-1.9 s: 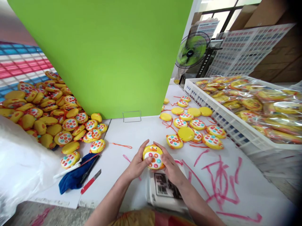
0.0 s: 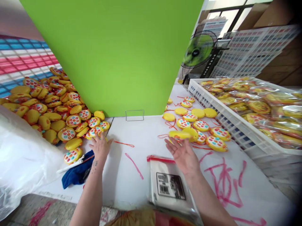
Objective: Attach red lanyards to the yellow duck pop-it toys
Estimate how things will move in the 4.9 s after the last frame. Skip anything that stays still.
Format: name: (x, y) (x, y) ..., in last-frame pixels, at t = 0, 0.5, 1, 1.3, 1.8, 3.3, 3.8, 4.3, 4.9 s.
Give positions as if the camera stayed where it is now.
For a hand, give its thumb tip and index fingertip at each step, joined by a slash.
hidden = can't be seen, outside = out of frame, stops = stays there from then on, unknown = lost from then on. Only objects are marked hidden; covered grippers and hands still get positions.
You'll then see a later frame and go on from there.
yellow duck pop-it toy: (180, 135) (168, 124) stops
yellow duck pop-it toy: (101, 142) (133, 143) (152, 152) (156, 151) (154, 155) (180, 130) stops
yellow duck pop-it toy: (96, 132) (96, 132) (96, 132) (96, 132) (96, 132) (147, 148) (157, 150) (156, 156) (168, 144)
left hand: (112, 139)/(104, 134) (130, 136)/(133, 135) (143, 143)/(152, 141) (153, 154)/(149, 141) (159, 166)/(152, 141) (142, 145)/(148, 143) (153, 155)/(151, 140) (162, 166)/(152, 141) (139, 143)/(137, 132)
right hand: (184, 138)/(177, 138) (157, 153)/(154, 145) (150, 161)/(153, 143) (159, 153)/(157, 146) (164, 152)/(156, 144) (151, 162)/(154, 143) (158, 154)/(156, 146) (163, 151)/(159, 144) (170, 141)/(174, 133)

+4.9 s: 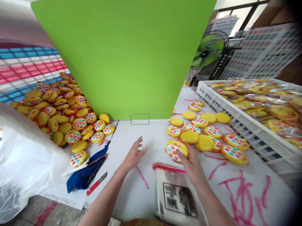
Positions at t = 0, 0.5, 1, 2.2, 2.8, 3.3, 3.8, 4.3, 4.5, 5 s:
yellow duck pop-it toy: (176, 151) (202, 134) stops
yellow duck pop-it toy: (109, 129) (109, 129) (129, 143) (165, 161) (188, 142) (166, 140) stops
yellow duck pop-it toy: (104, 118) (105, 116) (121, 126) (143, 151) (146, 151) (166, 160) (168, 164) (180, 149) (178, 142) (178, 142)
yellow duck pop-it toy: (99, 125) (105, 131) (110, 136) (126, 139) (126, 139) (126, 139) (126, 139) (126, 139) (126, 138) (162, 159)
left hand: (145, 149)/(142, 137) (110, 120)/(100, 114) (127, 131)/(119, 122) (164, 169)/(153, 146) (150, 158)/(146, 144) (167, 171)/(156, 145) (166, 172)/(156, 147) (148, 150)/(143, 135) (131, 140)/(126, 131) (163, 163)/(155, 147)
right hand: (178, 149)/(183, 140) (162, 160)/(164, 149) (160, 162)/(159, 153) (168, 159)/(163, 150) (184, 152)/(179, 145) (171, 157)/(167, 147) (165, 161)/(162, 152) (183, 152)/(177, 145) (174, 153)/(170, 147) (158, 167)/(162, 147)

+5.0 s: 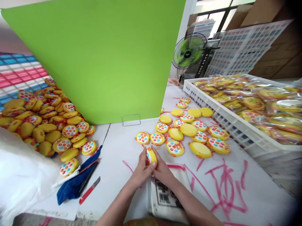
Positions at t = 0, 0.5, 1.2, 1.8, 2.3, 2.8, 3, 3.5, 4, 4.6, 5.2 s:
yellow duck pop-it toy: (151, 158) (151, 158) (152, 163) (149, 159) (150, 161) (150, 161) (149, 161) (150, 163) (149, 160) (148, 160) (120, 145)
left hand: (152, 162)/(146, 147) (153, 163)/(146, 149) (148, 158)/(144, 157) (154, 168)/(145, 149) (145, 157)/(147, 150) (154, 168)/(146, 148) (147, 159)/(145, 148) (149, 161)/(147, 150) (153, 168)/(145, 148) (151, 166)/(143, 148) (118, 152)/(126, 144)
right hand: (148, 166)/(152, 146) (160, 153)/(154, 148) (158, 155)/(154, 148) (154, 160)/(152, 147) (154, 160)/(151, 149) (157, 158)/(151, 149) (154, 160)/(150, 150) (154, 160)/(151, 153) (155, 159)/(152, 148) stops

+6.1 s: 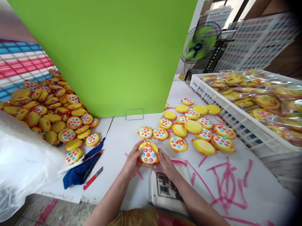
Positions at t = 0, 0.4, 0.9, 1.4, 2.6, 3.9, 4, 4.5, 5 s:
yellow duck pop-it toy: (145, 132) (145, 132) (145, 132) (146, 131) (135, 152) (138, 152) stops
yellow duck pop-it toy: (148, 153) (150, 155) (163, 147) (195, 144) stops
red utility knife: (93, 178) (93, 178) (93, 178) (93, 178) (77, 194) (132, 190) (143, 186) (144, 160) (144, 158)
left hand: (144, 149)/(144, 141) (149, 163)/(146, 144) (144, 150)/(142, 140) (142, 138)/(148, 130) (136, 159)/(135, 148) (140, 158)/(139, 147) (140, 157)/(139, 147) (138, 157)/(139, 144) (139, 157)/(141, 147)
right hand: (158, 152)/(151, 151) (158, 152)/(152, 149) (174, 144)/(164, 143) (169, 144)/(162, 141) (94, 183)/(91, 185) (141, 167)/(137, 166) (147, 167)/(147, 161) (148, 153)/(148, 147) (148, 156)/(149, 149)

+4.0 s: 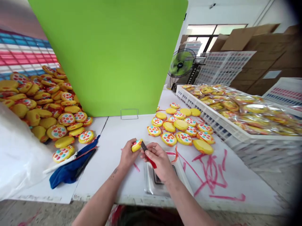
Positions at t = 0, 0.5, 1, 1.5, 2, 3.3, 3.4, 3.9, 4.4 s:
red utility knife: (149, 155) (148, 145) (148, 145) (148, 149) (148, 146) (147, 147) stops
right hand: (148, 150)/(147, 146) (147, 143)/(145, 139) (146, 146)/(146, 141) (146, 144)/(145, 143) (146, 146)/(145, 144) (147, 149)/(144, 148) stops

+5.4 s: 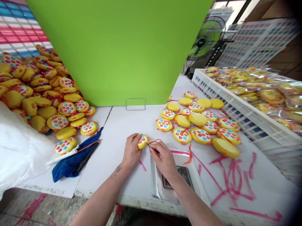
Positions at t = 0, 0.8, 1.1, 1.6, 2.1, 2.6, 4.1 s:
right hand: (154, 148)/(149, 147) (153, 148)/(148, 147) (153, 148)/(148, 147) (154, 147)/(150, 146) (153, 148)/(150, 148) (153, 148)/(149, 147) (155, 146)/(154, 137)

